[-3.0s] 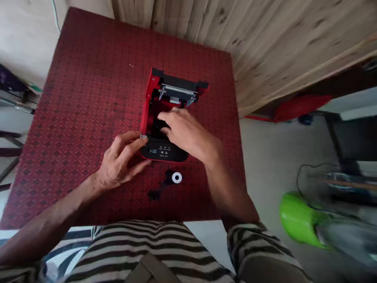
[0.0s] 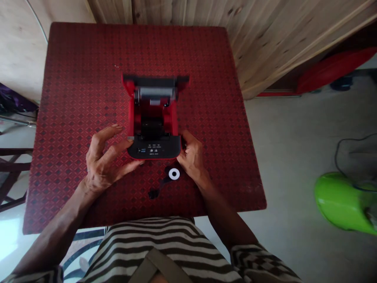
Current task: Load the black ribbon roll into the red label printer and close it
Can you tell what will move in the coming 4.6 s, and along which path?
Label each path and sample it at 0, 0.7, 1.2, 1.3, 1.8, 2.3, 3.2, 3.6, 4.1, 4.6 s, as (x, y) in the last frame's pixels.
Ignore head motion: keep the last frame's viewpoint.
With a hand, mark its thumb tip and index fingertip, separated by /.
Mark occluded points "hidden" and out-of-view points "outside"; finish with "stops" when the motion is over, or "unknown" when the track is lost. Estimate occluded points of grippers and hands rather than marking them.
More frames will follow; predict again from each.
black ribbon roll with white core: (152, 127) (152, 124) (158, 126) (197, 125) (201, 146) (207, 154) stops
black ribbon roll with white core: (173, 174) (173, 174) (173, 174) (173, 174) (173, 174) (173, 174) (178, 171) (191, 167) (150, 125) (151, 125)
right hand: (175, 141)/(172, 143) (153, 122)/(148, 123) (165, 132)/(161, 120) (188, 138)/(192, 119) (196, 154)/(203, 139) (191, 178)/(189, 170) (179, 175)/(171, 167) (189, 171)/(180, 162) (154, 124)/(149, 130) (156, 122)/(147, 128)

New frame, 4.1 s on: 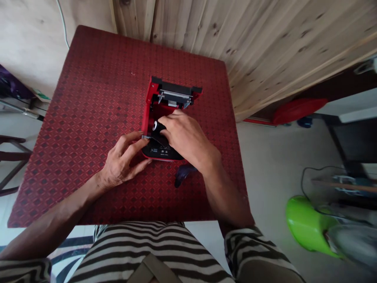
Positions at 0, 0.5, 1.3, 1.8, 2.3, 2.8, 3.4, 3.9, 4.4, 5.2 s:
red and black label printer: (167, 122) (167, 122) (168, 128) (165, 130) (166, 130) (166, 129) (166, 127) (168, 121) stops
left hand: (149, 160)/(149, 140) (149, 159)/(150, 139) (168, 123)/(171, 107) (161, 164)/(169, 133) (149, 161)/(151, 141) stops
right hand: (164, 128)/(159, 132) (167, 126)/(157, 131) (174, 150)/(166, 149) (174, 148)/(167, 149) (196, 160)/(193, 154) (189, 158)/(185, 145) (189, 157)/(184, 147) (166, 123)/(157, 123) (167, 122)/(158, 120) (165, 126)/(158, 125)

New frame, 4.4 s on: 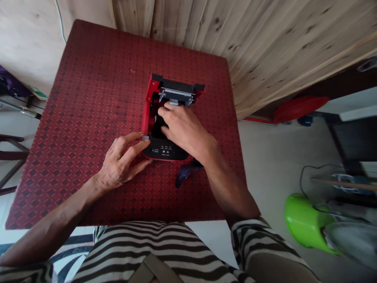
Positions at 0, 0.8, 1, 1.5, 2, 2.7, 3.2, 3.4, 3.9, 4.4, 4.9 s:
red and black label printer: (168, 120) (168, 121) (168, 121) (167, 122) (166, 120) (168, 121) (168, 120) (169, 121) (169, 120) (170, 121) (167, 129)
black ribbon roll with white core: (211, 160) (211, 160) (211, 160) (211, 160) (211, 160) (233, 161) (165, 123) (163, 123) (163, 126) (168, 127) (168, 127)
black ribbon roll with white core: (161, 123) (161, 125) (161, 126) (244, 109) (213, 123) stops
left hand: (148, 159)/(151, 142) (148, 159)/(150, 142) (148, 159)/(150, 142) (149, 158)/(150, 140) (149, 158)/(152, 139) (149, 158)/(151, 140) (148, 159)/(151, 140) (148, 159)/(151, 141) (149, 160)/(152, 141) (167, 83)/(158, 42) (161, 161)/(166, 131)
right hand: (168, 122)/(158, 120) (165, 125)/(159, 124) (166, 126)/(160, 124) (219, 121)/(230, 108) (203, 133)/(210, 119) (217, 166)/(220, 153) (170, 128)/(166, 127) (168, 128)/(165, 126) (174, 125)/(162, 126) (176, 146)/(167, 146) (175, 153)/(168, 150)

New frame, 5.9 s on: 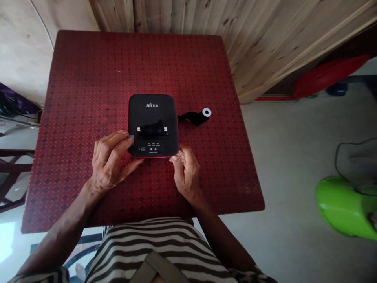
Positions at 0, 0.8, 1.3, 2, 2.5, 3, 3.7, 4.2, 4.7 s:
red and black label printer: (153, 126) (153, 125) (153, 119) (155, 117) (153, 118) (151, 118) (151, 118) (154, 117) (154, 117)
black ribbon roll with white core: (149, 124) (149, 124) (149, 124) (150, 120) (197, 146) (188, 152) stops
black ribbon roll with white core: (204, 115) (204, 115) (204, 115) (204, 115) (204, 115) (204, 115) (225, 122) (151, 123) (150, 124)
right hand: (174, 156)/(172, 151) (175, 155)/(171, 149) (179, 137)/(168, 130) (153, 118)/(146, 119) (190, 155)/(194, 141) (186, 161)/(187, 149) (207, 133)/(215, 116) (149, 133)/(150, 124) (156, 124)/(149, 122)

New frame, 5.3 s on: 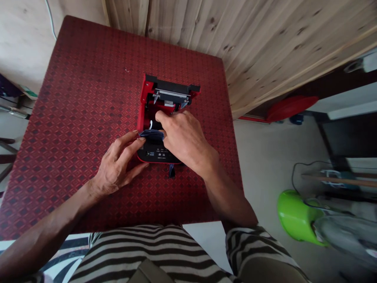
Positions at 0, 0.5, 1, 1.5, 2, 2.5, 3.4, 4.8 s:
red and black label printer: (163, 122) (164, 122) (164, 122) (165, 129) (161, 131) (162, 131) (163, 124) (162, 123)
black ribbon roll with white core: (157, 126) (158, 127) (161, 130) (161, 130) (161, 130) (161, 130) (161, 130) (221, 120)
left hand: (145, 162)/(145, 139) (146, 162)/(146, 139) (152, 125)/(135, 68) (150, 140)/(161, 124) (154, 168)/(155, 135) (144, 163)/(146, 145) stops
right hand: (164, 126)/(154, 125) (170, 126)/(153, 129) (173, 145)/(159, 147) (172, 153)/(166, 152) (174, 151)/(167, 149) (189, 154)/(189, 147) (185, 153)/(183, 149) (202, 130)/(209, 118)

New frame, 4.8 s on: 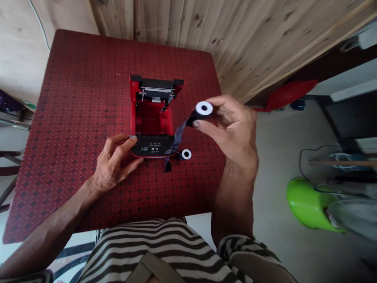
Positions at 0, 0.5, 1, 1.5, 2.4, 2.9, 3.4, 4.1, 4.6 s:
red and black label printer: (153, 120) (153, 121) (154, 121) (154, 120) (153, 120) (153, 123) (154, 127) stops
black ribbon roll with white core: (185, 155) (185, 155) (187, 156) (150, 125) (150, 128) (150, 128) hidden hidden hidden
black ribbon roll with white core: (203, 111) (197, 127) stops
left hand: (140, 159)/(137, 139) (141, 158)/(139, 138) (141, 159)/(138, 138) (140, 159)/(136, 139) (136, 161)/(128, 130) (154, 91)/(154, 79) (146, 143)/(154, 133) (142, 161)/(138, 140) (140, 159)/(137, 142)
right hand: (190, 123)/(194, 110) (191, 136)/(198, 123) (182, 160)/(184, 151) (157, 124)/(148, 125) (167, 136)/(144, 126) (165, 136)/(156, 142) (166, 152)/(156, 148) (184, 147)/(182, 138) (180, 151)/(170, 137)

